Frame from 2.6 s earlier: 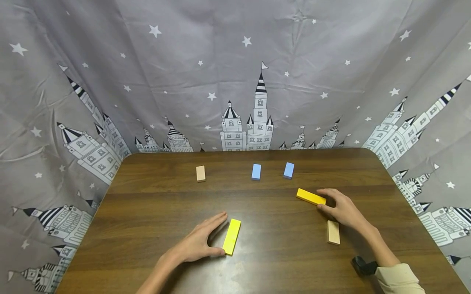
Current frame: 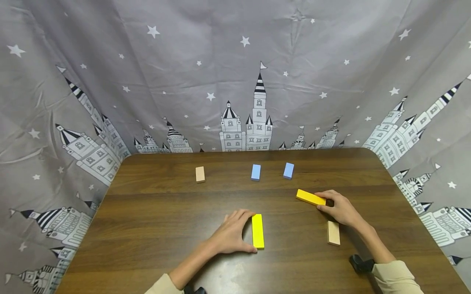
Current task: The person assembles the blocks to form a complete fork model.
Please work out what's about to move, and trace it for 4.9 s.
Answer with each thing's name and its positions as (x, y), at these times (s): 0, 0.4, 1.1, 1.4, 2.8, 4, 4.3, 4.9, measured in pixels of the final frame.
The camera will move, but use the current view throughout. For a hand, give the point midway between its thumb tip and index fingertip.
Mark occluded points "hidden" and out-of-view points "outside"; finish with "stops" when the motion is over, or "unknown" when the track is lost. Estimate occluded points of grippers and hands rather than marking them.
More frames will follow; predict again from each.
long orange-yellow block: (311, 198) (311, 198) (311, 198) (311, 198) (287, 193) (265, 202) (263, 204) (261, 204)
right hand: (306, 200) (307, 199) (306, 199) (306, 199) (283, 193) (262, 201) (259, 203) (257, 204)

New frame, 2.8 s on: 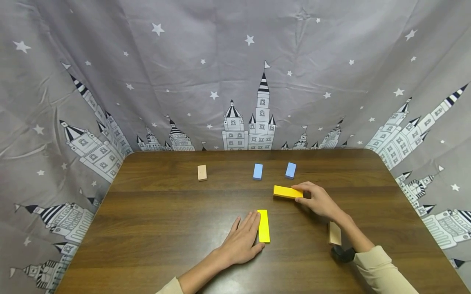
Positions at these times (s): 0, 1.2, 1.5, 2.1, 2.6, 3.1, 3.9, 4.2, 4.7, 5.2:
long orange-yellow block: (288, 193) (267, 201) (265, 203) stops
right hand: (285, 193) (263, 201) (261, 202) (259, 204) (258, 204) (258, 204) (258, 204) (258, 205) (258, 204) (272, 202)

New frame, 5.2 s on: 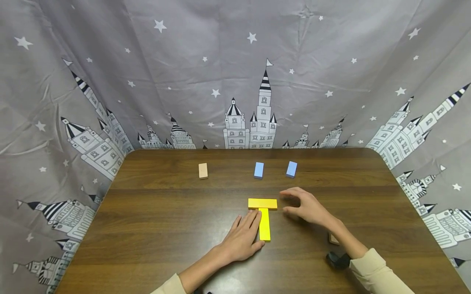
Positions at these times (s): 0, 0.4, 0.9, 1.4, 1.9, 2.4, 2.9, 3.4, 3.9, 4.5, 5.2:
short natural wood block: (334, 235) (334, 235) (334, 235) (334, 235) (336, 231) (317, 232) (292, 242) (280, 250) (277, 252) (273, 254) (270, 253)
right hand: (273, 200) (302, 204) (322, 225) (323, 230) (324, 230) (305, 230) (280, 240) (269, 247) (264, 251) (261, 253) (259, 253)

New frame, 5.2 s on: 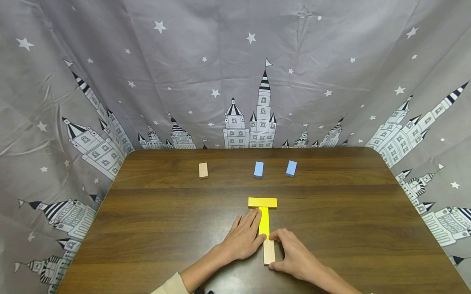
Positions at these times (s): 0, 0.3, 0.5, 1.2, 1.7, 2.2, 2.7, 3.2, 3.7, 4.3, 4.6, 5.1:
right hand: (259, 252) (259, 252) (261, 253) (260, 253) (260, 253) (260, 254) (259, 255) (259, 254) (259, 254) (261, 250) (275, 220) (289, 179)

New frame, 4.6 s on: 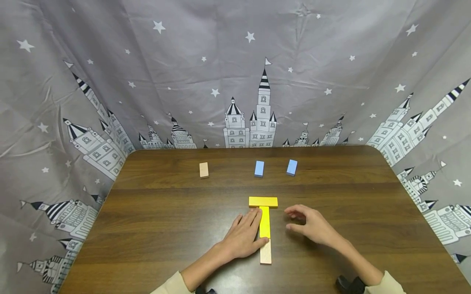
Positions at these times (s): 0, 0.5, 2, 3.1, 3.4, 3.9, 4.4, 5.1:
short blue block: (292, 167) (292, 167) (291, 168) (276, 186) (275, 187) stops
right hand: (276, 219) (290, 178) (285, 168) (269, 185) (268, 187) stops

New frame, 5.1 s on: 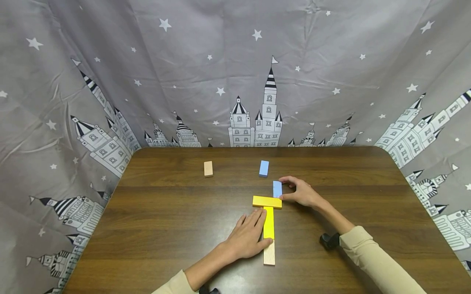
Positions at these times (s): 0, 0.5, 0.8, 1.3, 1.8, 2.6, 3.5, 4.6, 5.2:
short blue block: (263, 168) (263, 168) (263, 168) (263, 168) (264, 168) (263, 176) (265, 183) (265, 186) (265, 188)
right hand: (270, 189) (270, 189) (270, 184) (260, 169) (257, 168) (256, 175) (258, 180) (258, 185) (258, 186)

